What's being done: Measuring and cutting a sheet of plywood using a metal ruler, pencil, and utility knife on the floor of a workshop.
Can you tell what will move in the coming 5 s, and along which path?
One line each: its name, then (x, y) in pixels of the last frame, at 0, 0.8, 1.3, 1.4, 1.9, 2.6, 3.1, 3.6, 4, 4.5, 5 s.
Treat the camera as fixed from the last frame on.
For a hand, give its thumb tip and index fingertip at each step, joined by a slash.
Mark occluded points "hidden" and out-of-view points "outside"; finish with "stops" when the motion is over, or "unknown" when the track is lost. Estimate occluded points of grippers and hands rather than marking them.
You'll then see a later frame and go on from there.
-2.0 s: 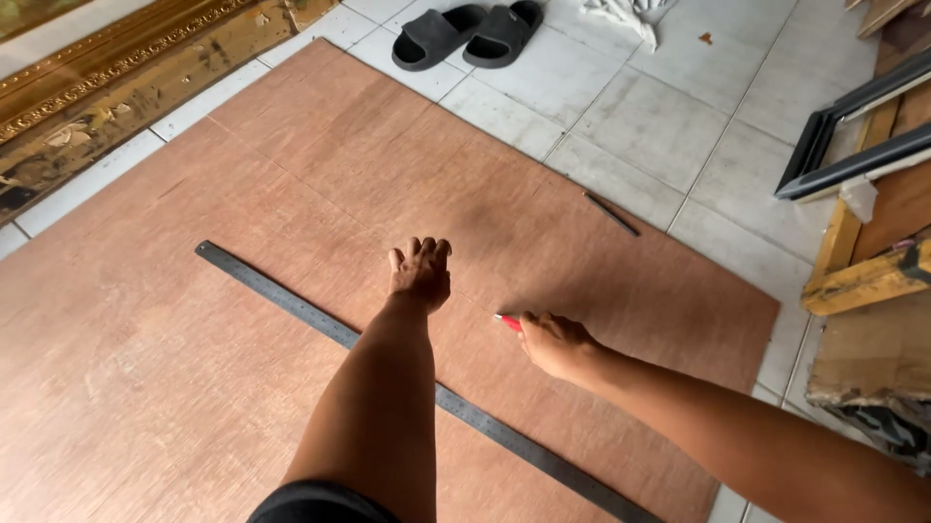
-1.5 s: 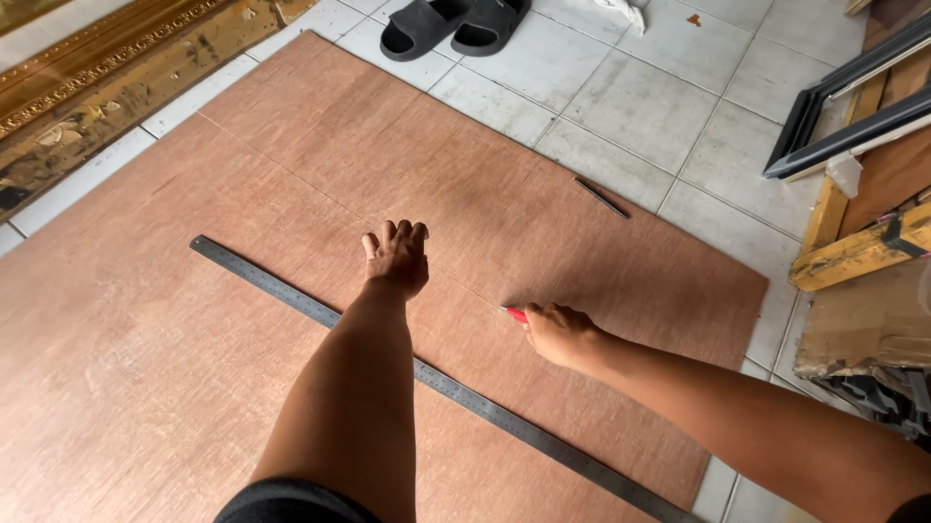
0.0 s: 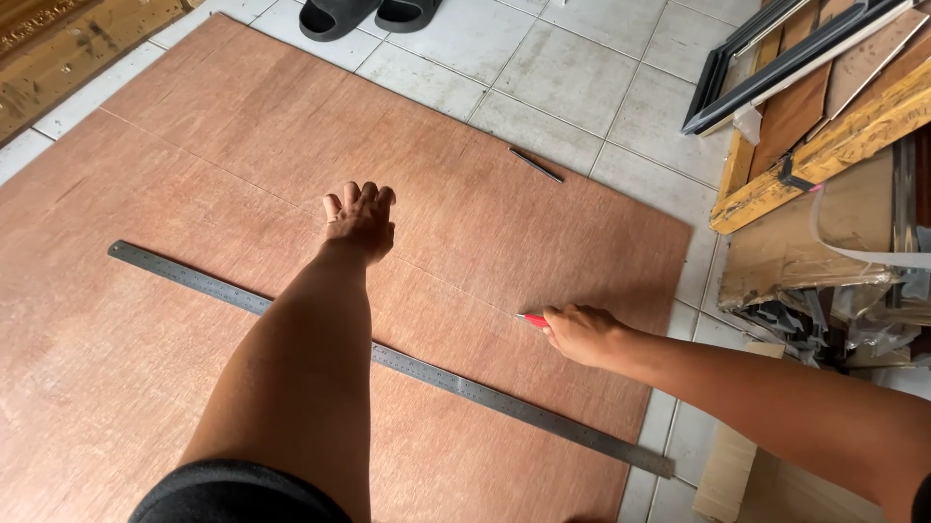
red utility knife: (535, 320) (581, 346) (637, 372) (655, 376) (751, 407) (509, 301) (512, 304) (600, 351) (677, 389) (612, 306) (458, 268)
left hand: (389, 227)/(387, 208) (416, 231)/(415, 211) (430, 221)/(429, 203) (441, 219)/(439, 202) (434, 203)/(421, 186) (370, 242)/(373, 219) (372, 243)/(377, 220) (393, 253)/(397, 229) (445, 228)/(448, 201) (418, 221)/(418, 192) (328, 249)/(325, 221)
right hand: (550, 328)/(553, 327) (596, 353)/(601, 358) (650, 383)/(657, 384) (673, 388)/(679, 390) (772, 425)/(786, 428) (515, 309)/(527, 317) (523, 312)/(531, 320) (608, 358)/(616, 361) (690, 398)/(700, 405) (612, 311)/(624, 323) (461, 277)/(475, 285)

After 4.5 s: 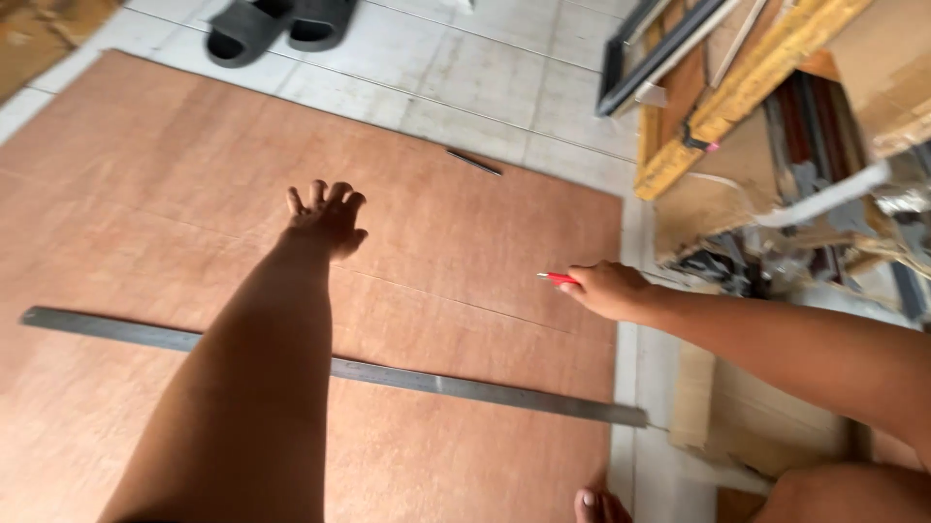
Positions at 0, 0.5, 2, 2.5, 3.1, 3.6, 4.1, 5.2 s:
red utility knife: (561, 279) (412, 270) (569, 328) (683, 348) (526, 200) (473, 143) (402, 204) (626, 257)
black pencil: (473, 161) (473, 161) (473, 161) (473, 161) (473, 161) (457, 135) hidden (456, 313)
left hand: (363, 231)/(358, 203) (274, 275)/(266, 247) (348, 253)/(344, 227) (381, 253)/(380, 226) (331, 260)/(324, 230) (314, 264)/(299, 234) (314, 251)/(302, 232) (542, 328)/(556, 303)
right hand: (562, 283)/(575, 292) (416, 278)/(431, 284) (578, 332)/(585, 340) (693, 349)/(705, 362) (529, 219)/(540, 217) (475, 157)/(481, 149) (408, 219)/(412, 213) (614, 246)/(617, 254)

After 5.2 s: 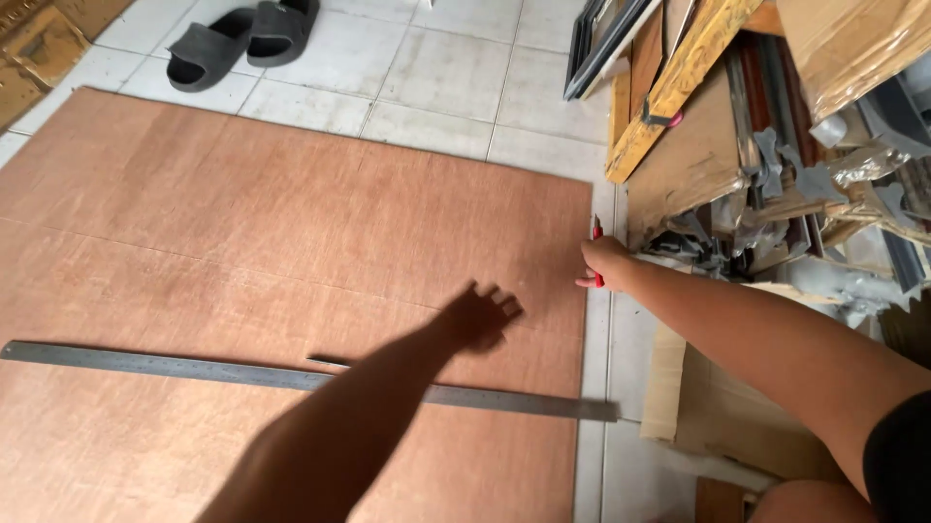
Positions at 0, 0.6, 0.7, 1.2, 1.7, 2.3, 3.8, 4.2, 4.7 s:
red utility knife: (598, 254) (599, 269) (596, 268) (600, 270) (598, 251) (614, 256) (588, 192) (411, 258) (338, 393)
long metal ruler: (298, 379) (298, 379) (298, 379) (298, 379) (298, 379) (298, 379) (298, 379) (298, 379) (333, 393)
large plywood sheet: (218, 407) (267, 442) (265, 446) (231, 483) (226, 497) outside stops
narrow plywood strip: hidden hidden hidden (344, 210) (341, 208) (333, 184) (343, 206) (331, 182) (331, 182)
left hand: (502, 339)/(518, 310) (602, 437)/(591, 405) (604, 439)/(582, 406) (621, 458)/(599, 422) (610, 454)/(594, 404) (584, 418)/(601, 366) (387, 292)/(384, 259) (290, 223)/(272, 194) (208, 352)/(210, 332)
right hand: (583, 243)/(589, 251) (590, 236)/(587, 250) (585, 238)/(584, 250) (588, 251)/(589, 253) (591, 217)/(593, 224) (628, 208)/(612, 227) (571, 188)/(564, 192) (415, 276)/(426, 272) (359, 423)/(355, 388)

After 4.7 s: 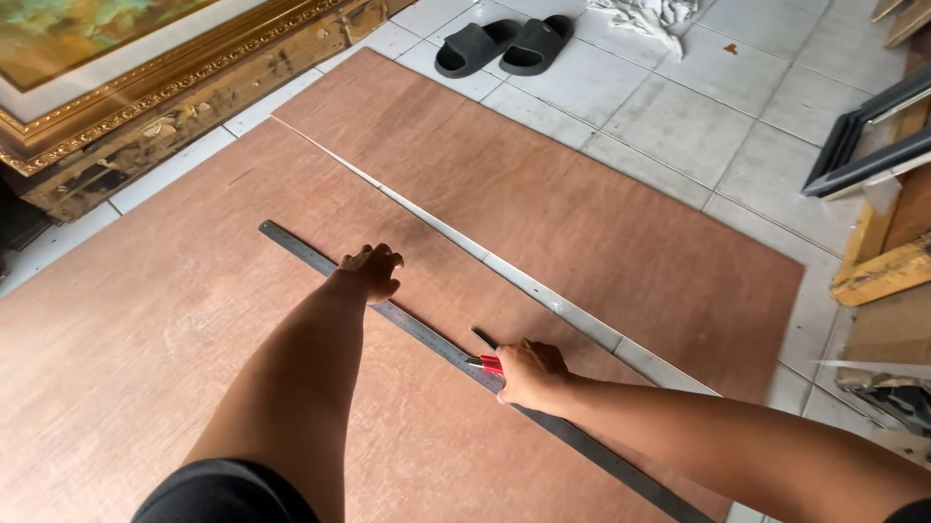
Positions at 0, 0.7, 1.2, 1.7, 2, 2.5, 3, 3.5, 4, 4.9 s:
red utility knife: (490, 365) (506, 244) (513, 203) (516, 192) (521, 189) (519, 187) (525, 157) (527, 160) (519, 140) (622, 162)
long metal ruler: (468, 363) (474, 245) (488, 186) (489, 170) (492, 162) (489, 154) (478, 135) (466, 93) (469, 96) (604, 128)
large plywood sheet: (240, 385) (240, 385) (240, 385) (262, 253) (267, 226) (237, 316) stops
left hand: (396, 282)/(400, 267) (425, 211)/(416, 180) (429, 225)/(423, 193) (449, 206)/(437, 177) (451, 200)/(437, 166) (452, 205)/(437, 172) (461, 156)/(460, 124) (466, 148)/(457, 100) (466, 146)/(458, 104) (545, 273)/(563, 231)
right hand: (500, 399)/(504, 367) (496, 260)/(512, 263) (504, 212)/(519, 205) (512, 199)/(518, 183) (513, 192)/(521, 176) (511, 192)/(519, 175) (518, 162)/(528, 149) (523, 167)/(537, 149) (502, 145)/(520, 149) (612, 163)/(622, 176)

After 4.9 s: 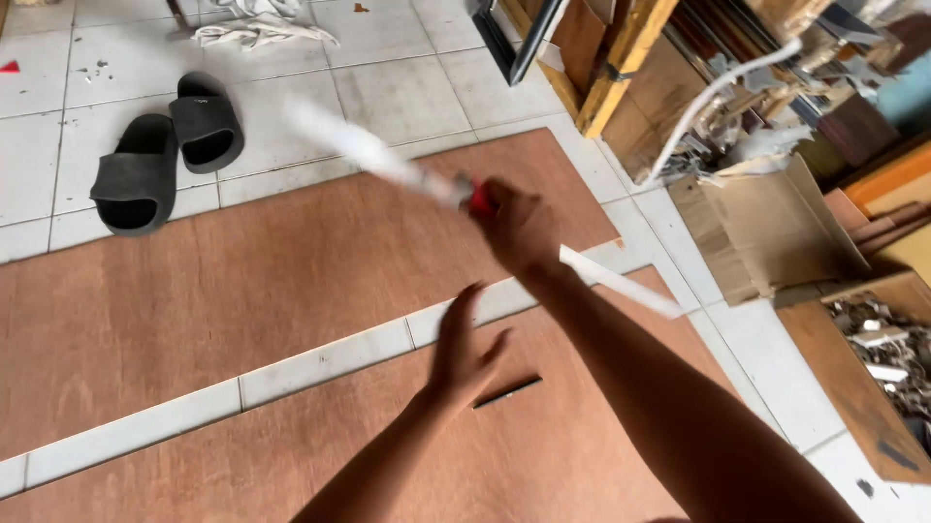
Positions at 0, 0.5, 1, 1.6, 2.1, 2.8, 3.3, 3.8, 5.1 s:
red utility knife: (479, 200) (912, 293) outside outside (650, 431) (589, 480) stops
long metal ruler: (473, 199) outside outside outside outside outside outside outside outside
black pencil: (508, 392) (508, 392) (508, 392) (508, 392) (508, 392) (508, 392) (763, 452) (741, 430) (793, 463)
left hand: (512, 328)/(485, 285) (611, 313)/(603, 294) (660, 270)/(670, 276) (607, 238)/(609, 250) (647, 273)/(635, 273) (620, 290)/(623, 296) (656, 322)/(633, 287) (645, 308)/(629, 285) (658, 317)/(637, 288)
right hand: (468, 206)/(482, 208) (878, 251)/(892, 253) (864, 503)/(863, 506) outside (661, 424)/(660, 430) (563, 402)/(565, 396) (732, 463)/(755, 446) (722, 445)/(740, 427) (815, 439)/(795, 441)

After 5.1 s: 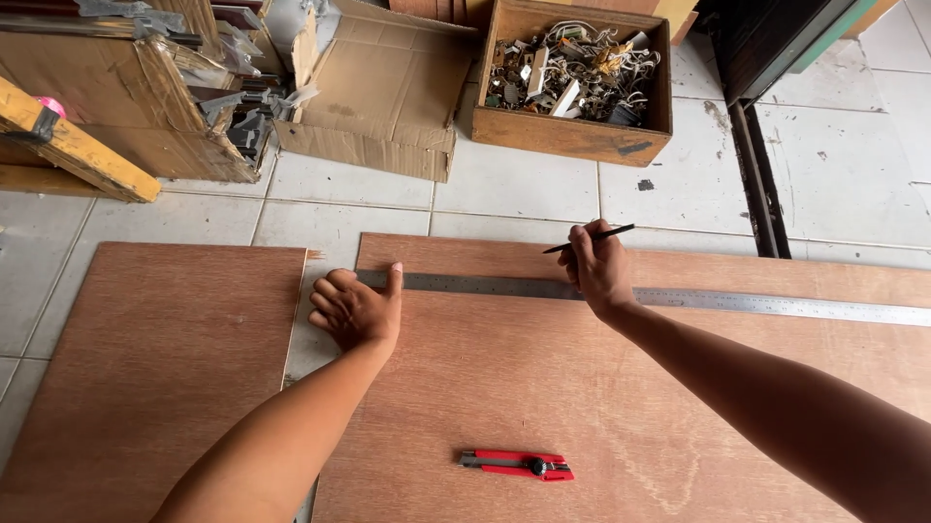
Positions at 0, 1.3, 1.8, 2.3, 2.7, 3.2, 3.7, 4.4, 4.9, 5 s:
long metal ruler: (652, 296) (659, 300) (660, 300) (662, 300) (663, 301) (662, 298) (661, 278) (645, 276) (638, 314) (647, 331)
black pencil: (589, 238) (616, 253) (609, 257) (606, 255) (606, 259) (611, 260) (609, 281) (614, 294) (596, 308) (597, 318)
left hand: (397, 273)/(351, 279) (393, 272)/(348, 281) (394, 272)/(348, 282) (394, 273)/(348, 282) (394, 273)/(349, 282) (395, 273)/(349, 282) (392, 264)/(355, 274) (392, 251)/(353, 272) (386, 258)/(340, 269) (384, 263)/(342, 268)
right hand: (576, 226)/(570, 240) (569, 240)/(569, 268) (570, 251)/(575, 277) (566, 253)/(574, 278) (566, 253)/(573, 277) (570, 254)/(574, 275) (576, 257)/(581, 261) (592, 296)/(591, 261) (578, 306)/(586, 287) (578, 310)/(587, 310)

